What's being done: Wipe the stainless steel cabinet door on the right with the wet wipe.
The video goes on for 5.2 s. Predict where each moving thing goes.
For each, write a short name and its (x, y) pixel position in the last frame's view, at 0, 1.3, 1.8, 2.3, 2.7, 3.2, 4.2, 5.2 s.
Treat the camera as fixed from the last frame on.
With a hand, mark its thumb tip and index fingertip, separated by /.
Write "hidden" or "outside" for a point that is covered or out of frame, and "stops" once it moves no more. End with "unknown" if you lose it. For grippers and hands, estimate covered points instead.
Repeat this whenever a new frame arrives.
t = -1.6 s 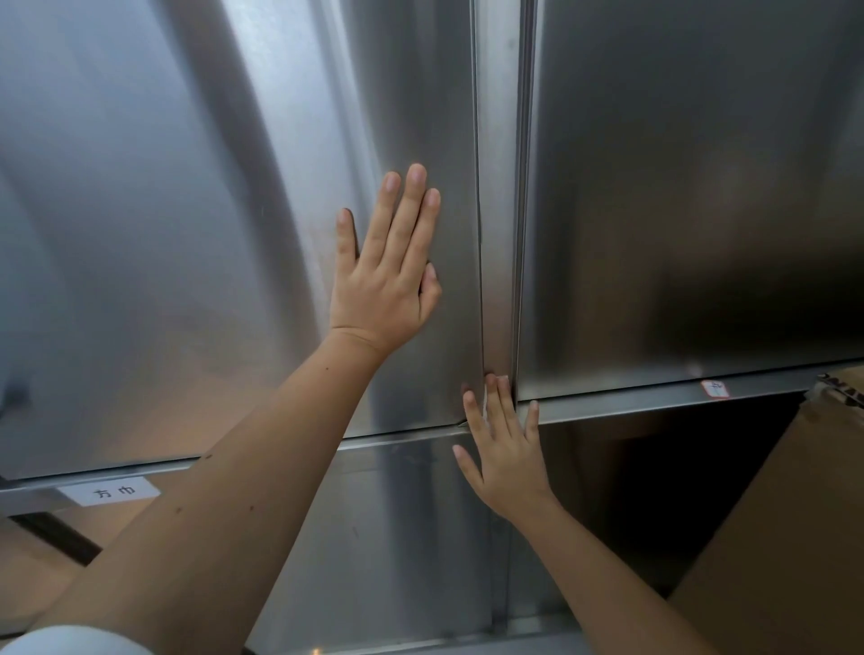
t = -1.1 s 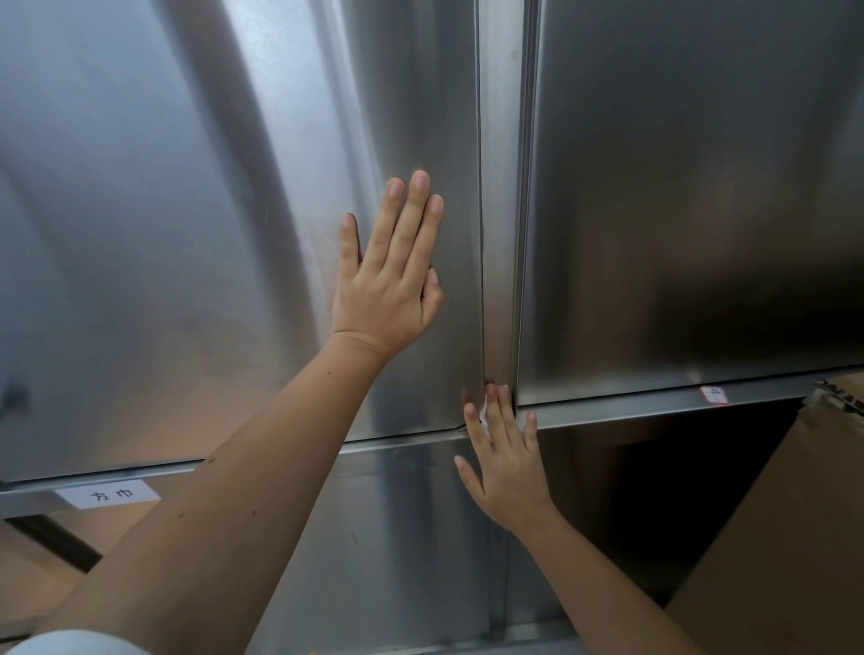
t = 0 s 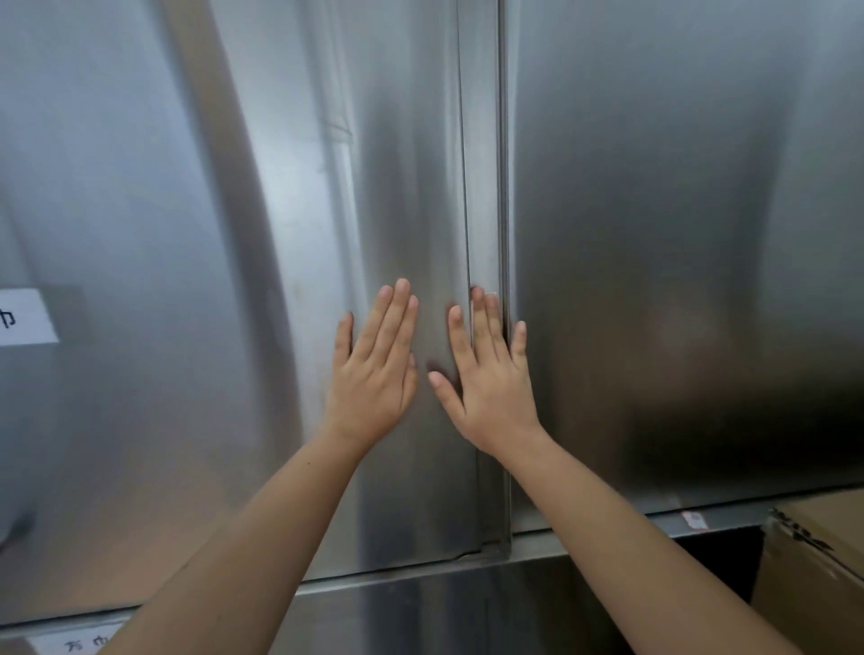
white wet wipe: (475, 328) outside outside outside outside outside outside outside
left hand: (404, 345)/(404, 290) outside outside outside outside outside stops
right hand: (435, 361)/(465, 292) outside outside outside outside outside outside outside

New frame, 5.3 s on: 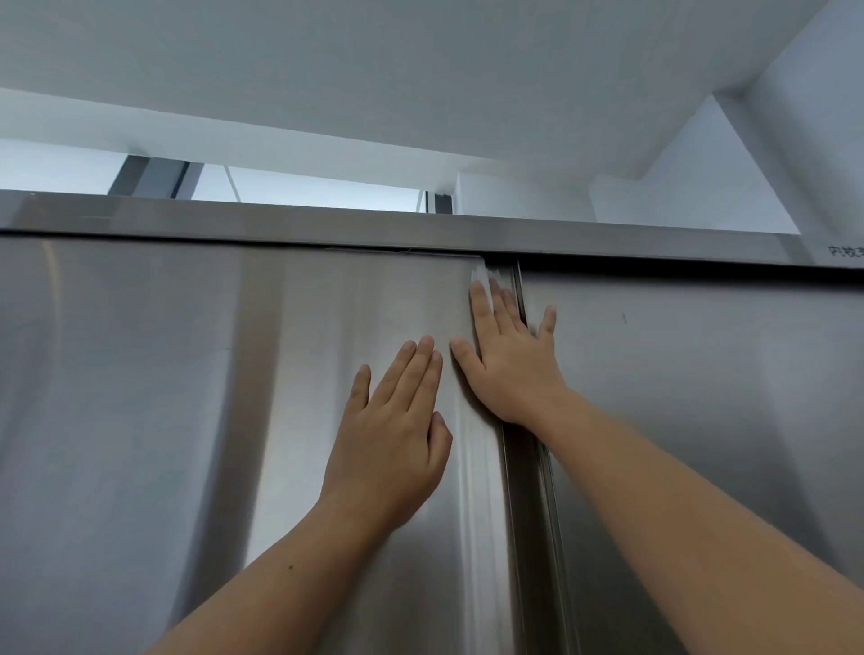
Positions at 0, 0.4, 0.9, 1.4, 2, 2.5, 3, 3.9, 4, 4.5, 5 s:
white wet wipe: (487, 289) (488, 276) (490, 334) (500, 413) (513, 525) (524, 637) outside outside outside outside outside
left hand: (435, 409)/(432, 353) (435, 411)/(432, 355) (438, 414)/(432, 347) (454, 481)/(435, 405) (452, 602)/(441, 515) outside/(444, 609) outside/(443, 611) stops
right hand: (455, 327)/(478, 270) (453, 304)/(476, 250) (460, 381)/(485, 316) (468, 472)/(493, 400) (483, 602)/(499, 508) outside/(515, 624) outside/(517, 639) outside outside outside outside

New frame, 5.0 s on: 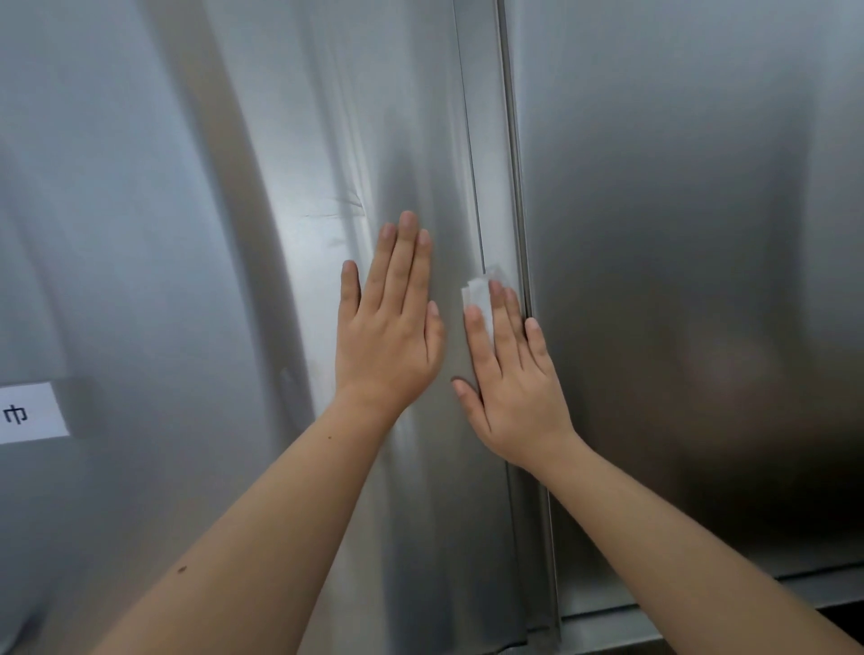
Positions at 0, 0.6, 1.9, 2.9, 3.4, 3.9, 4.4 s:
white wet wipe: (481, 308) (494, 405) (515, 572) (565, 584) (555, 573) (555, 585) (551, 594)
left hand: (424, 296)/(412, 227) (447, 439)/(433, 383) (460, 498)/(447, 446) stops
right hand: (457, 364)/(478, 296) (471, 453)/(492, 393) (491, 632)/(510, 560) (534, 649)/(570, 575) (524, 618)/(549, 547) (537, 638)/(559, 565) (526, 638)/(548, 566)

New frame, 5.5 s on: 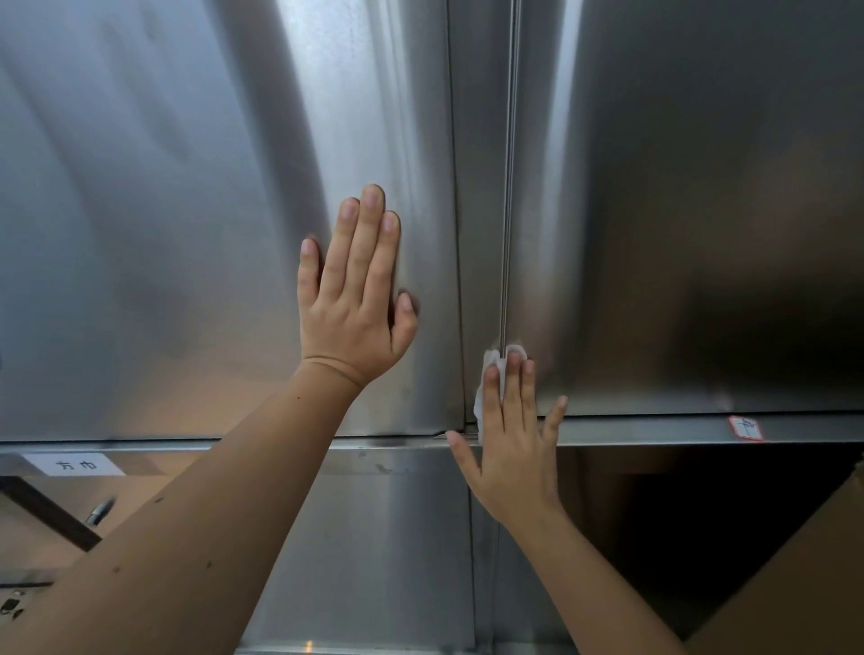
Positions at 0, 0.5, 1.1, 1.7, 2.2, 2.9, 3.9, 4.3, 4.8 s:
white wet wipe: (497, 384) (496, 381) (499, 232) outside outside hidden hidden hidden hidden
left hand: (399, 278)/(377, 203) (401, 278)/(381, 201) (392, 198)/(383, 100) outside outside outside outside outside outside
right hand: (456, 421)/(502, 359) (461, 417)/(504, 353) (447, 271)/(506, 189) outside outside unknown

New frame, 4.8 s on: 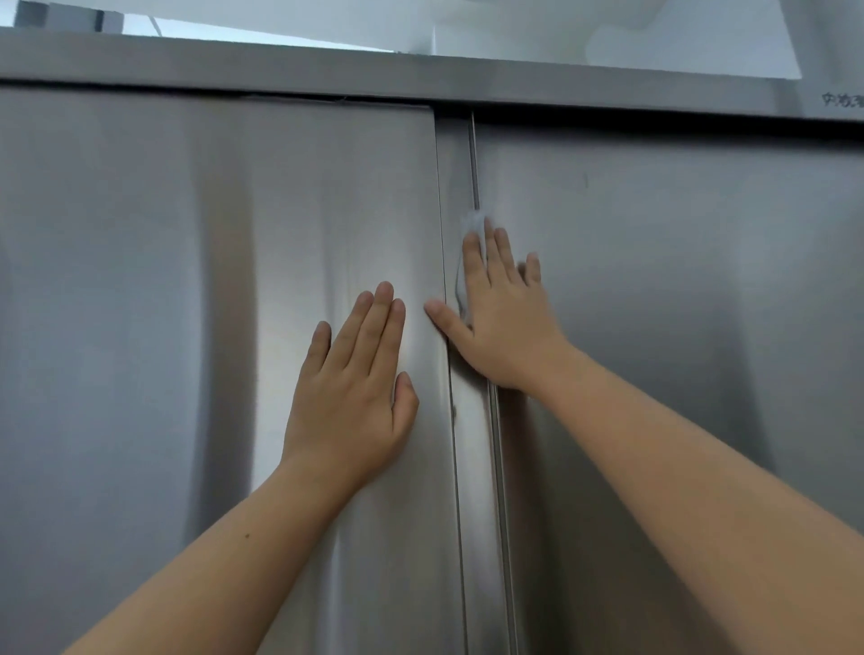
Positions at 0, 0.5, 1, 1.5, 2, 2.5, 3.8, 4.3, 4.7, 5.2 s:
white wet wipe: (473, 257) (476, 267) (479, 332) (485, 427) (492, 490) (486, 452) outside outside outside outside
left hand: (398, 369)/(387, 300) (400, 391)/(390, 318) (405, 439)/(392, 361) (414, 498)/(397, 416) (416, 515)/(397, 434) (415, 545)/(401, 461) outside/(418, 610) outside outside outside
right hand: (428, 296)/(473, 226) (426, 304)/(474, 235) (435, 378)/(480, 297) (443, 480)/(489, 384) (442, 555)/(489, 449) (442, 506)/(488, 421) outside/(511, 631) outside outside outside

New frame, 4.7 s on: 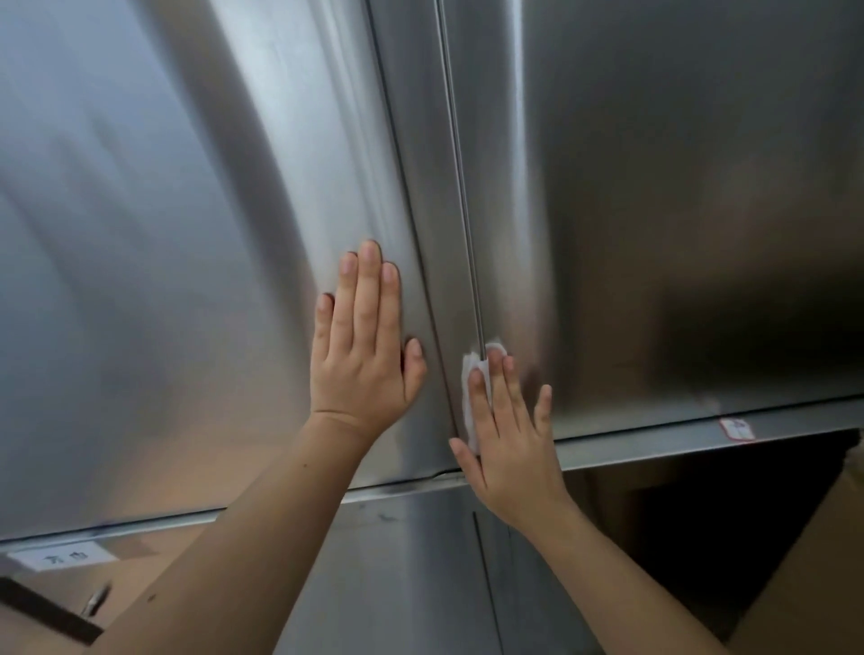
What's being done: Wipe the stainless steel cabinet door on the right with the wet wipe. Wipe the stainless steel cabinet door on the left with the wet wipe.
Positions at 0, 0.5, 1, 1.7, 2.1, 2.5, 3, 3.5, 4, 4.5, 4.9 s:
white wet wipe: (478, 390) (487, 440) (487, 444) (483, 402) (477, 375) (418, 426) (22, 607) outside outside outside outside
left hand: (409, 324)/(376, 253) (407, 322)/(372, 252) (408, 323)/(373, 252) (407, 326)/(382, 250) (407, 326)/(373, 245) (354, 445)/(365, 397) outside outside outside outside outside
right hand: (456, 425)/(483, 357) (470, 479)/(492, 417) (473, 492)/(496, 441) (465, 446)/(491, 382) (466, 425)/(485, 363) (419, 461)/(432, 408) outside/(73, 556) outside outside outside outside

